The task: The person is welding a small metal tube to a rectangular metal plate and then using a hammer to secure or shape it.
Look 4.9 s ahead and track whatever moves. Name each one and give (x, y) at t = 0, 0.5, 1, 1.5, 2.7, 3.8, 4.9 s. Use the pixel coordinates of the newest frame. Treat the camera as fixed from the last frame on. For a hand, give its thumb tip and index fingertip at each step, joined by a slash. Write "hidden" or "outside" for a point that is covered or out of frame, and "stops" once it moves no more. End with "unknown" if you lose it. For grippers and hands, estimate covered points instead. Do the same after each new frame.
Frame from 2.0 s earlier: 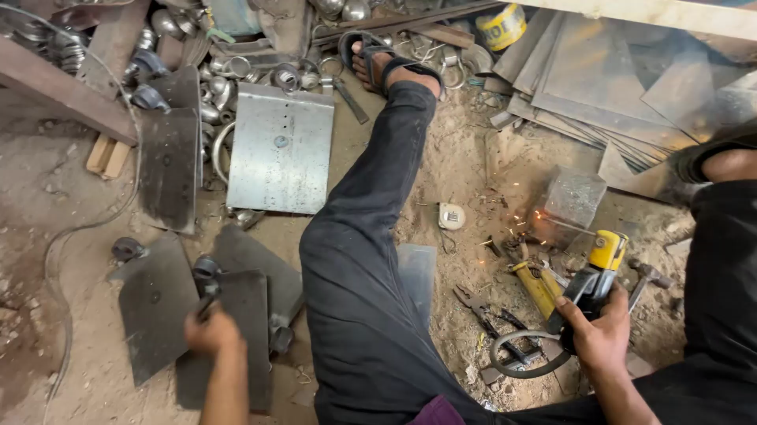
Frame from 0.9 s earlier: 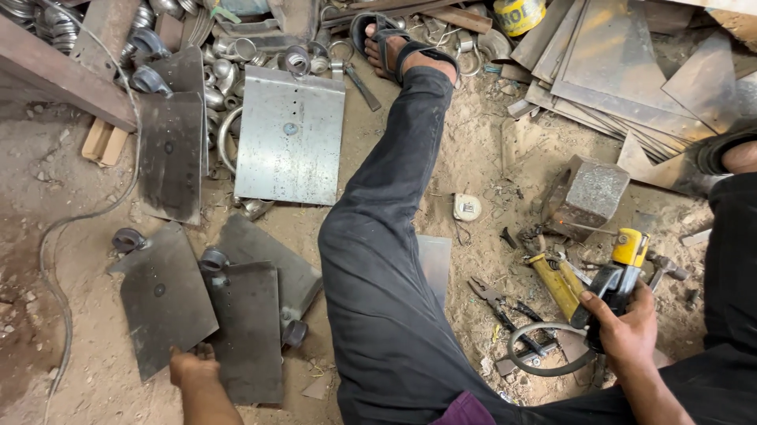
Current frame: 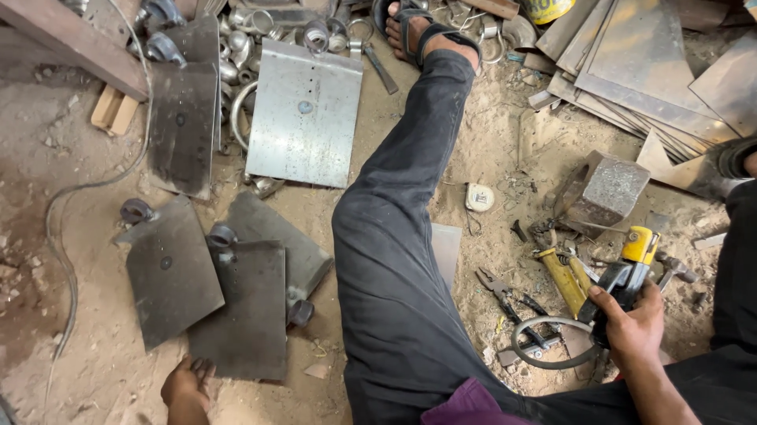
yellow and black welding electrode holder: (626, 277) (629, 281) (623, 277) (621, 273) (587, 293) (543, 297) (543, 314)
rectangular steel plate with small tube: (245, 311) (239, 310) (240, 306) (247, 308) (257, 279) (218, 299) (207, 295)
left hand: (186, 358)/(192, 357) (209, 326)/(220, 329) (251, 330)/(223, 336) (233, 323)/(200, 327) (289, 284)/(254, 254) (240, 303)/(226, 290) (201, 327)/(195, 326)
right hand: (596, 290)/(630, 277) (594, 288)/(632, 275) (592, 286)/(628, 274) (593, 285)/(635, 275) (549, 294)/(543, 289) (553, 280)/(567, 284) (555, 279)/(564, 278)

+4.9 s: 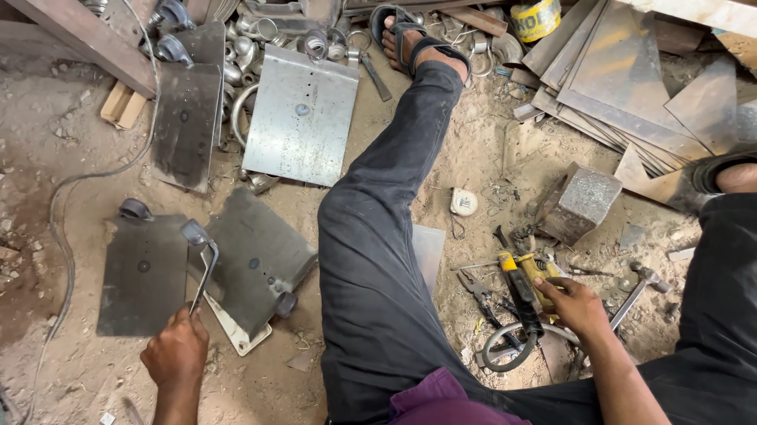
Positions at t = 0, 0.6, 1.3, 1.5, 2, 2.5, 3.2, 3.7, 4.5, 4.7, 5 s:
yellow and black welding electrode holder: (519, 293) (519, 293) hidden hidden hidden hidden (555, 301) (600, 298) (754, 311) (734, 272) (679, 271)
rectangular steel plate with small tube: (202, 277) (211, 216) (567, 207) (621, 207) (587, 246) (549, 235) (512, 178) (513, 178) (557, 244) stops
left hand: (194, 315)/(188, 314) (196, 261)/(182, 267) (567, 238)/(583, 219) (622, 257)/(638, 236) (543, 177)/(514, 155) (515, 177)/(492, 200) (469, 134)/(459, 153) (456, 135)/(452, 154) (518, 193)/(504, 214) (523, 200)/(512, 211) (521, 200)/(516, 205)
right hand: (539, 282)/(549, 283) (502, 290)/(498, 256) (586, 257)/(571, 245) (626, 269)/(626, 263) (687, 274)/(679, 255) (662, 240)/(623, 236) (526, 301)/(549, 292) (595, 295)/(585, 303) (685, 330)/outside (669, 293)/outside (625, 292)/(696, 277)

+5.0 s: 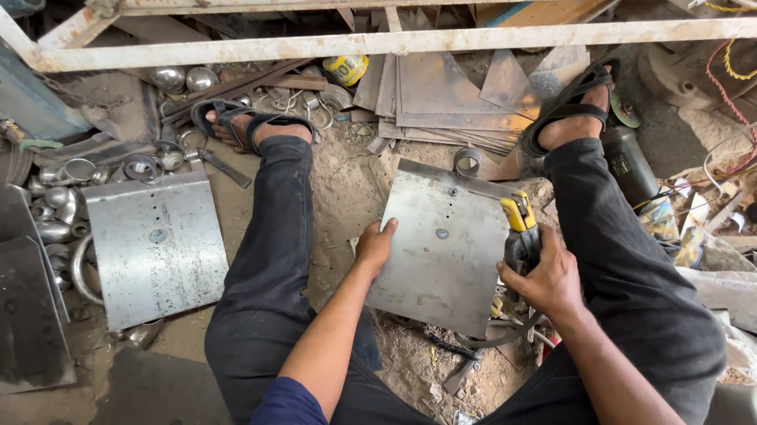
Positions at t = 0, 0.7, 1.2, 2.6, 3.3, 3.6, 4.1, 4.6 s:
yellow and black welding electrode holder: (523, 234) (497, 222) (498, 222) (496, 223) (502, 231) (510, 223) (501, 222) (498, 221)
left hand: (394, 220)/(393, 225) (393, 221)/(390, 231) (392, 220)/(390, 229) (388, 220)/(394, 233) (387, 220)/(390, 236) (389, 222)/(388, 242) (389, 221)/(387, 239) (389, 221)/(392, 237)
right hand: (499, 267)/(537, 230) (481, 250)/(509, 224) (481, 252)/(512, 221) (481, 252)/(511, 223) (482, 260)/(501, 235) (484, 248)/(515, 222) (482, 250)/(511, 225) (480, 252)/(512, 228)

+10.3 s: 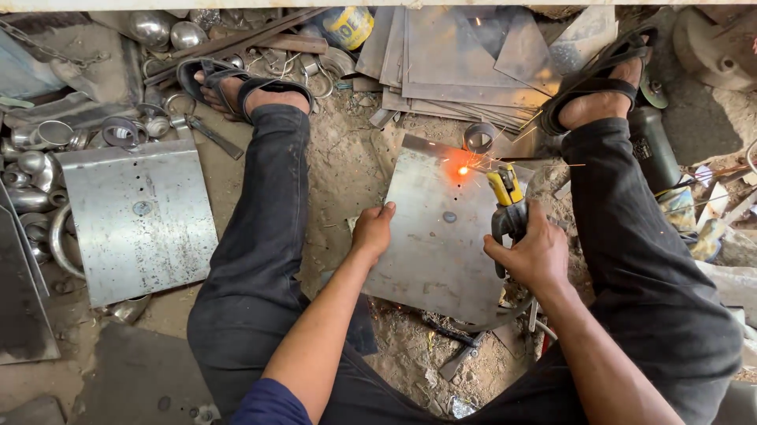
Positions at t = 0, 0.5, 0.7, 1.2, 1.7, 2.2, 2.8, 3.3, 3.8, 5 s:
yellow and black welding electrode holder: (509, 208) (504, 208) (504, 208) (533, 211) (574, 226) (590, 243) (550, 271) (498, 319) (497, 331) (497, 331)
left hand: (393, 204)/(388, 226) (392, 203)/(395, 217) (393, 204)/(393, 223) (393, 206)/(388, 226) (393, 202)/(392, 225) (392, 196)/(396, 205) (391, 187)/(389, 205) (392, 189)/(392, 203) (393, 188)/(396, 200) (384, 194)/(387, 204)
right hand: (487, 240)/(525, 211) (483, 240)/(521, 210) (485, 240)/(521, 209) (498, 239)/(537, 217) (538, 250)/(573, 233) (557, 278)/(603, 255) (535, 270)/(539, 272) (493, 305)/(485, 313) (544, 298)/(543, 290) (575, 123)/(583, 109)

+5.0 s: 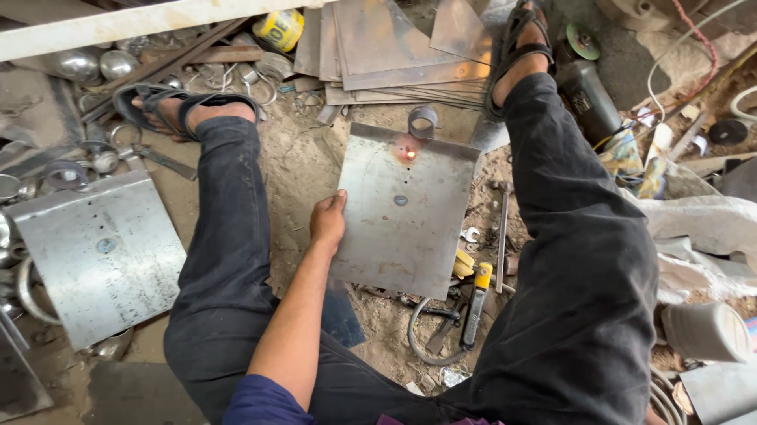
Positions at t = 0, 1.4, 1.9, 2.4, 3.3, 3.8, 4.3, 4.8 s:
ball-peen hammer with red-banded handle: hidden hidden (485, 190) (432, 175) (468, 144) (443, 167) (447, 173) (432, 171)
right hand: (515, 86)/(520, 71) (562, 23)/(539, 19) (487, 220)/(483, 225) (438, 195)/(456, 205) (467, 161)/(474, 179) (454, 190)/(470, 208) (448, 191)/(463, 212) (441, 187)/(464, 199)

